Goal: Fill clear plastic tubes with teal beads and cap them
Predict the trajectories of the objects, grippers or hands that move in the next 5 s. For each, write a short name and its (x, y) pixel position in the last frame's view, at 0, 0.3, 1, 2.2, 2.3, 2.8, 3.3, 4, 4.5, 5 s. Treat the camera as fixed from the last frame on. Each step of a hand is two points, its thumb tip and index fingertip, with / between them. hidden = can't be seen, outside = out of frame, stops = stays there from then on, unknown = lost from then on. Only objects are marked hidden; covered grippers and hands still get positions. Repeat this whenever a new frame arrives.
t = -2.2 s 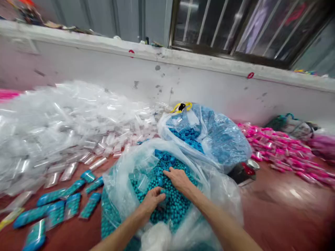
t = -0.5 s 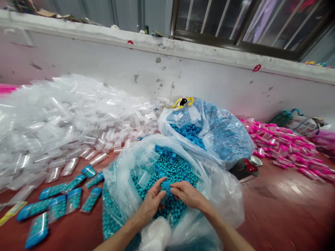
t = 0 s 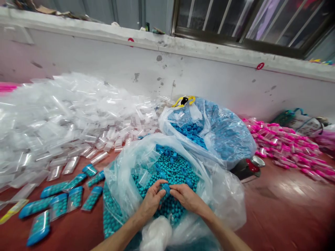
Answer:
clear tube of teal beads: (164, 194) (167, 194) (167, 195) (164, 199) (164, 199) (116, 183) (94, 179) stops
blue tube cap: (165, 188) (169, 186) (167, 185) (162, 188) (162, 188) (123, 179) (101, 174) stops
clear tube of teal beads: hidden hidden hidden hidden hidden (144, 178) (145, 176) (163, 185) (168, 180) (170, 180)
blue tube cap: hidden hidden hidden hidden hidden hidden hidden (174, 163) (178, 169) (172, 173)
left hand: (168, 189)/(167, 184) (171, 190)/(170, 184) (171, 190)/(170, 179) (169, 188)/(167, 186) (168, 188)/(166, 186) (123, 181)/(124, 172) (149, 179)/(149, 175) (165, 185)/(165, 185) (174, 176)/(172, 178) (175, 176)/(171, 178)
right hand: (172, 191)/(174, 201) (176, 182)/(175, 179) (162, 205)/(167, 178) (159, 208)/(161, 186) (159, 208)/(161, 184) (168, 181)/(165, 175) (170, 172)/(168, 174) (180, 169)/(175, 166) (182, 171)/(178, 166) (177, 173)/(171, 171)

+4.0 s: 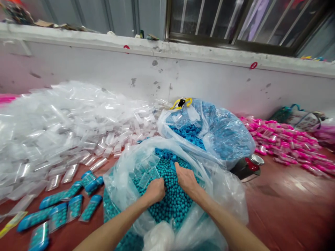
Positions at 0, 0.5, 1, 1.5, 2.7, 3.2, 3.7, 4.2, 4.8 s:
clear tube of teal beads: (163, 189) (168, 183) (169, 184) (168, 184) (166, 189) (164, 195) (93, 185) stops
blue tube cap: (173, 166) (178, 172) (172, 176) (170, 177) (165, 178) (163, 185) (99, 181) stops
clear tube of teal beads: hidden hidden hidden hidden hidden hidden (151, 182) (154, 182) (164, 182)
left hand: (165, 189)/(165, 188) (173, 180)/(172, 181) (174, 179)/(171, 181) (170, 179)/(169, 170) (168, 180)/(167, 172) (166, 183)/(168, 182) (96, 180)/(95, 173) (151, 187)/(151, 182) (163, 184)/(167, 178)
right hand: (179, 172)/(175, 169) (182, 173)/(177, 169) (176, 176)/(170, 174) (175, 179)/(169, 181) (162, 205)/(166, 173) (157, 203)/(163, 179) (184, 177)/(185, 176) (178, 180)/(176, 178) (169, 188)/(169, 188)

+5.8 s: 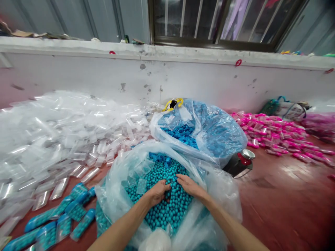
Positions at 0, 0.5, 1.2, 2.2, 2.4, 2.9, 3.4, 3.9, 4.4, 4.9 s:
clear tube of teal beads: (167, 190) (167, 189) (166, 189) (161, 189) (162, 193) (153, 202) (80, 210) hidden hidden hidden
blue tube cap: (176, 178) (170, 181) (166, 180) (162, 182) (160, 183) (151, 191) hidden hidden hidden hidden
clear tube of teal beads: (141, 186) (141, 186) (141, 186) (141, 186) (141, 186) (141, 186) (141, 186) (147, 184) (169, 190) (165, 186)
left hand: (175, 183)/(173, 187) (173, 185)/(171, 187) (169, 185)/(166, 175) (163, 186)/(160, 175) (164, 185)/(163, 177) (152, 194)/(154, 188) (129, 192)/(131, 188) (149, 186)/(150, 177) (171, 188)/(172, 188) (173, 184)/(172, 183)
right hand: (178, 179)/(173, 177) (174, 180)/(169, 176) (170, 179)/(165, 180) (161, 195)/(161, 177) (157, 208)/(160, 178) (151, 219)/(155, 188) (182, 168)/(178, 163) (175, 176)/(173, 178) (182, 175)/(178, 177) (177, 178)/(173, 175)

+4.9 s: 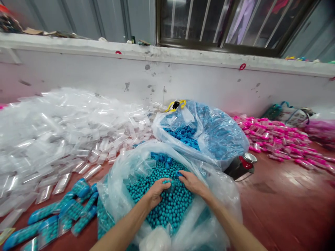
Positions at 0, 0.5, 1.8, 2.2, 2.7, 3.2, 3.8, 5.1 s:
clear tube of teal beads: (166, 185) (167, 187) (166, 188) (167, 189) (165, 190) (167, 193) (162, 189) hidden
blue tube cap: (181, 175) (170, 180) (172, 175) (168, 180) (167, 183) (167, 185) (164, 182) hidden
left hand: (175, 184)/(173, 183) (171, 185)/(169, 184) (168, 183)/(167, 184) (169, 182)/(167, 179) (167, 182)/(166, 177) (168, 184)/(167, 180) (162, 185)/(162, 178) unknown
right hand: (179, 178)/(175, 176) (174, 181)/(169, 179) (174, 177)/(170, 177) (172, 178)/(170, 184) (170, 182)/(165, 183) (171, 186)/(166, 187) (166, 183)/(164, 175) (162, 161)/(155, 156)

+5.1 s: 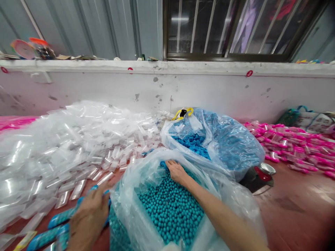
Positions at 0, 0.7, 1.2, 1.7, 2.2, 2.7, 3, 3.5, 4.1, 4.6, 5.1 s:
clear tube of teal beads: hidden (159, 180) (164, 179) (179, 192) (179, 190) (183, 193) (183, 192) (179, 198) (178, 200) (176, 205) (176, 205)
blue tube cap: hidden hidden hidden hidden hidden (190, 188) (188, 184) (184, 193) (178, 192) (177, 197) (174, 195)
right hand: (172, 169)/(165, 164) (186, 180)/(178, 178) (180, 185)/(179, 185) (191, 190)/(187, 191) (194, 190)/(193, 191) (192, 188)/(189, 191) (192, 186)/(187, 183) (188, 192)/(182, 192) (183, 194)/(179, 199) (184, 192)/(180, 183) (170, 213)/(171, 190)

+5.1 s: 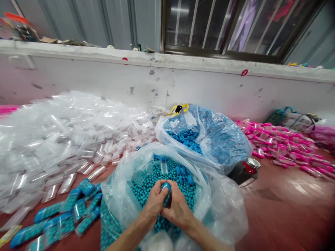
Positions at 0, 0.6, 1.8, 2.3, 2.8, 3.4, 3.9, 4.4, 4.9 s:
clear tube of teal beads: hidden hidden (164, 198) (172, 188) (170, 188) (169, 191) (170, 195) (173, 198) (166, 197)
blue tube cap: hidden hidden (184, 173) (185, 181) (175, 181) (171, 183) (170, 186) (171, 189) (168, 189)
left hand: (171, 187)/(170, 183) (106, 185)/(109, 180) (163, 200)/(164, 199) (178, 190)/(176, 192) (175, 186)/(172, 186) (172, 186)/(170, 181) (171, 185)/(169, 181) (175, 192)/(177, 188) (172, 191)/(172, 188)
right hand: (161, 204)/(163, 183) (176, 176)/(175, 168) (188, 184)/(182, 183) (186, 184)/(183, 182) (181, 183)/(176, 178) (177, 186)/(173, 186) (170, 199)/(171, 187) (173, 205)/(170, 187) (180, 188)/(176, 178)

